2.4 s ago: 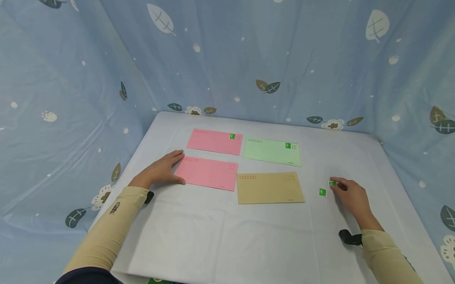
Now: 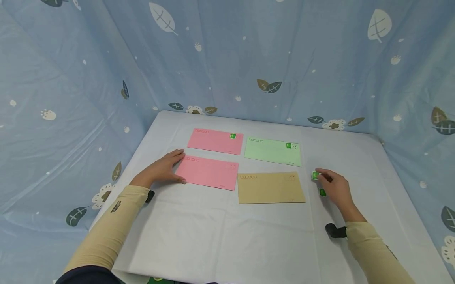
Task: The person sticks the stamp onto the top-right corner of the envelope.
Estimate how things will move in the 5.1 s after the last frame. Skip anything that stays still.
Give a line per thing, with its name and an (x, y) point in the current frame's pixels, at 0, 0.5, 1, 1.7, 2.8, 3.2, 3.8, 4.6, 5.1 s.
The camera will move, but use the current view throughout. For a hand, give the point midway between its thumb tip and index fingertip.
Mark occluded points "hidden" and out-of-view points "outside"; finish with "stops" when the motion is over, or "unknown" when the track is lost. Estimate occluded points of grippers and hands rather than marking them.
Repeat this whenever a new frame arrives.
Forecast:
green postage stamp: (315, 176) (311, 175) (307, 174) (300, 172) (290, 172) (287, 171) (280, 169) (273, 169) (268, 169)
right hand: (320, 174) (315, 174) (311, 173) (304, 171) (293, 169) (289, 169) (282, 167) (275, 167) (269, 166)

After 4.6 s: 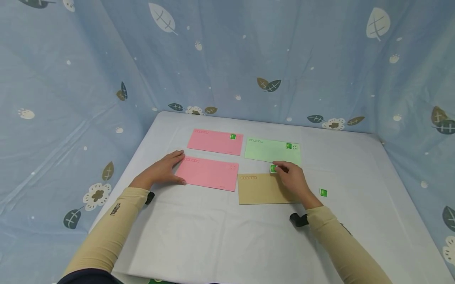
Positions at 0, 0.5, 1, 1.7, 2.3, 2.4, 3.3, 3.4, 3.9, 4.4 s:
green postage stamp: (273, 169) (268, 169) (263, 168) (256, 169) (248, 168) (247, 168) (236, 168) (236, 168) (230, 166) (227, 166)
right hand: (275, 166) (270, 166) (264, 166) (256, 166) (248, 166) (247, 167) (236, 166) (235, 166) (229, 164) (226, 165)

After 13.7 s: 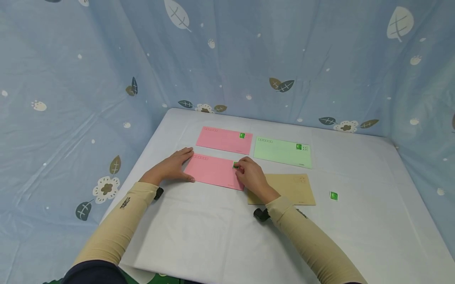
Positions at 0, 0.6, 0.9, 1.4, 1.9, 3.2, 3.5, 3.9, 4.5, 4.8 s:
left hand: (191, 166) (192, 166) (194, 166) (197, 166) (204, 166) unknown
right hand: (234, 170) (235, 168) (238, 166) (242, 165) (249, 165) (265, 163) (269, 163) (274, 163) (280, 166) (284, 166)

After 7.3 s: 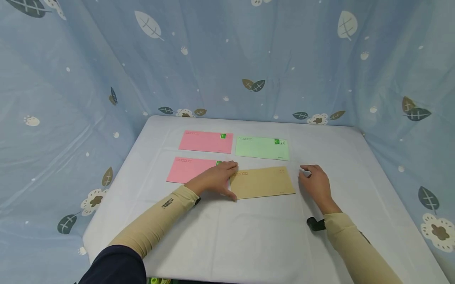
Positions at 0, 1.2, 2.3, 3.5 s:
left hand: (236, 184) (234, 178) stops
right hand: (302, 172) (313, 182) (314, 182) (313, 178)

